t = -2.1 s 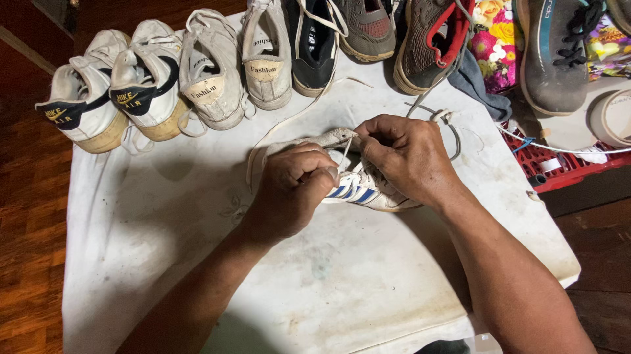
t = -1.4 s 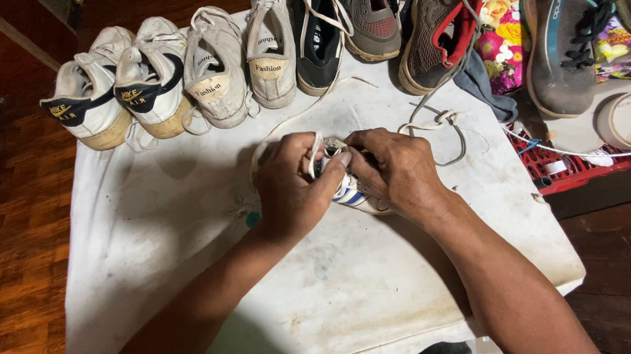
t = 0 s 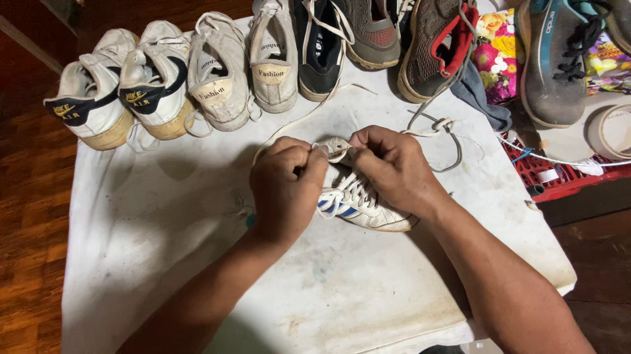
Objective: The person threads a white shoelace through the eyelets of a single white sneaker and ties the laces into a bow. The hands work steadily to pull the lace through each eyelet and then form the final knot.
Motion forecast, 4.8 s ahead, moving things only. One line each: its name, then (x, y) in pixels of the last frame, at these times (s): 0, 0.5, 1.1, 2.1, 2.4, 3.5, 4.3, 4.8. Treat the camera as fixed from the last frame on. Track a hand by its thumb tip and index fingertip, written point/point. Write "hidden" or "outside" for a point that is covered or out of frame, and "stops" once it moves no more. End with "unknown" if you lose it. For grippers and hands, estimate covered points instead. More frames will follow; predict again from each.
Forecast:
white sneaker with blue stripes: (340, 189) (336, 185) (326, 192) (332, 203) stops
white shoelace: (348, 187) (342, 183) (337, 187) (337, 194) (337, 195) (340, 202) (344, 203) (348, 207)
left hand: (323, 150)/(312, 168) (319, 149)/(318, 123) (325, 159)/(322, 158) (320, 160)/(322, 169) (321, 160)/(321, 172) (324, 164)/(319, 173) stops
right hand: (357, 154)/(352, 160) (353, 157)/(348, 148) (345, 161)/(350, 150) (334, 179)/(345, 171) (337, 177)/(341, 167) (344, 173)/(347, 168) (337, 182)/(343, 167) (346, 179)/(350, 178)

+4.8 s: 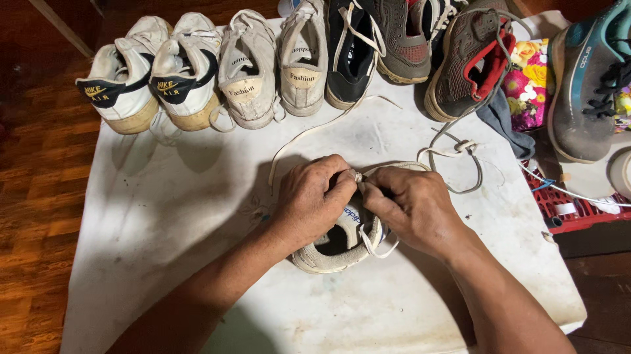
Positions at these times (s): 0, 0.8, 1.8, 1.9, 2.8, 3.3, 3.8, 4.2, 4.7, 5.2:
white sneaker with blue stripes: (349, 218) (354, 223) (371, 227) (372, 235) (366, 230) stops
white shoelace: (368, 221) (377, 219) (395, 224) (403, 237) (397, 229) stops
left hand: (349, 176)/(342, 184) (355, 191)/(352, 192) (355, 207)/(368, 203) (371, 224)/(377, 215) (367, 211)/(378, 200) (367, 206)/(379, 196) (365, 210)/(381, 198) (367, 212)/(381, 199) (367, 207)/(381, 195) (367, 204)/(377, 196)
right hand: (369, 192)/(372, 191) (375, 193)/(370, 198) (405, 168)/(399, 183) (396, 183)/(388, 177) (397, 205)/(394, 201) (398, 206)/(397, 206) (397, 207)/(389, 206) (399, 211)/(390, 205) (397, 209)/(387, 206) (393, 203)/(382, 199)

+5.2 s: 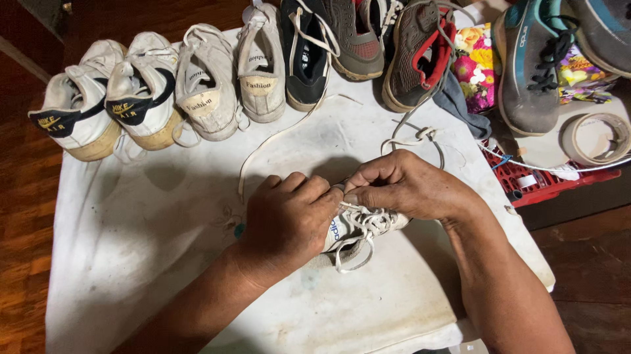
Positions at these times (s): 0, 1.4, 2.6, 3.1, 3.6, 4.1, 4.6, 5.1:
white sneaker with blue stripes: (333, 227) (327, 220) (317, 212) (315, 208) (315, 210) (318, 212) stops
white shoelace: (362, 223) (355, 219) (344, 220) (331, 212) (333, 210) (335, 214) stops
left hand: (330, 203)/(338, 194) (327, 200)/(330, 187) (326, 203)/(319, 193) (326, 202)/(318, 192) (319, 190)/(313, 194) (317, 191)/(314, 198) (316, 196)/(306, 206) (314, 194)/(306, 205)
right hand: (357, 199)/(348, 197) (352, 197)/(348, 199) (338, 197)/(335, 178) (332, 196)/(329, 167) (334, 188)/(329, 169) (333, 192)/(330, 172) (334, 192)/(329, 179) (333, 196)/(328, 180)

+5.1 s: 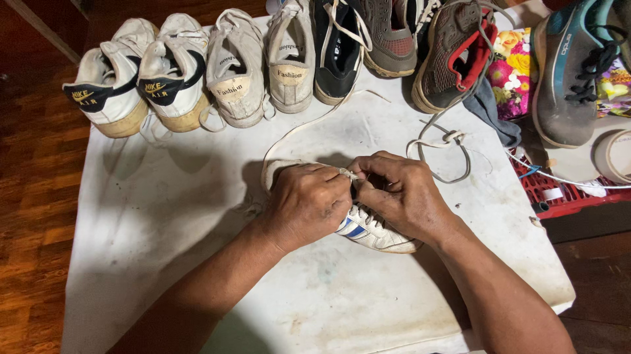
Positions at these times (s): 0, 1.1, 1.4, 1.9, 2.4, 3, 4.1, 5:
left hand: (342, 185)/(333, 195) (346, 186)/(334, 196) (345, 190)/(333, 200) (344, 187)/(331, 201) (342, 190)/(335, 197) (344, 191)/(341, 193) (343, 191)/(334, 197) (340, 200)/(334, 202)
right hand: (360, 188)/(357, 172) (361, 180)/(360, 168) (364, 177)/(356, 169) (357, 180)/(359, 171) (368, 183)/(355, 184) (362, 177)/(354, 185) (361, 178)/(355, 187) (356, 181)/(360, 193)

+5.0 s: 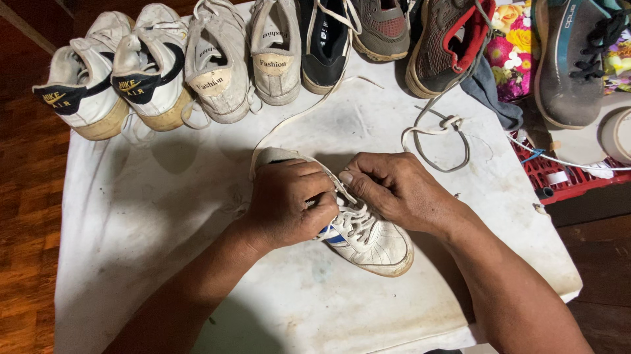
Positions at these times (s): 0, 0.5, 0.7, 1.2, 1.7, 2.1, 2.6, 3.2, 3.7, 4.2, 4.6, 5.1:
left hand: (329, 198)/(322, 199) (327, 189)/(326, 190) (327, 186)/(325, 190) (326, 198)/(324, 198) (325, 201)/(323, 201) (324, 197)/(322, 198) (325, 189)/(320, 188) (326, 186)/(323, 186) (336, 187)/(331, 181) (333, 185)/(330, 183) (330, 188)/(324, 189) (328, 190)/(324, 190)
right hand: (344, 177)/(351, 189) (348, 175)/(363, 199) (347, 172)/(362, 199) (352, 180)/(359, 200) (357, 206)/(358, 205) (355, 202)/(357, 190) (351, 192)/(351, 172) (354, 185)/(349, 175) (359, 177)/(350, 175) (352, 172)/(346, 167) (354, 178)/(346, 166) (349, 176)/(347, 193)

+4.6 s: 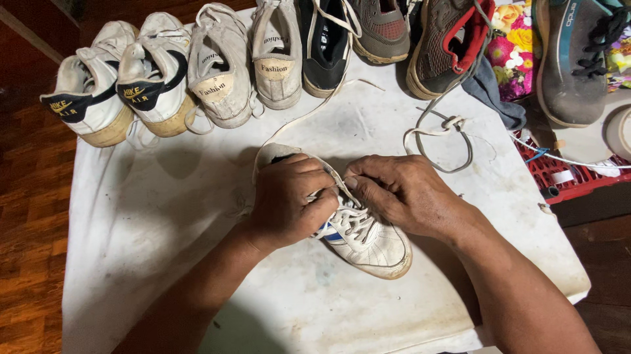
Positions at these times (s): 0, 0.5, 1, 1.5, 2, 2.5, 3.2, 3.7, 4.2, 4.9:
right hand: (355, 182)/(347, 170) (351, 180)/(349, 197) (353, 185)/(341, 173) (356, 188)/(348, 175) (352, 179)/(354, 178) (350, 179)/(353, 174) (350, 184)/(351, 180) (356, 185)/(350, 185) (353, 200)/(351, 174) (359, 188)/(352, 170)

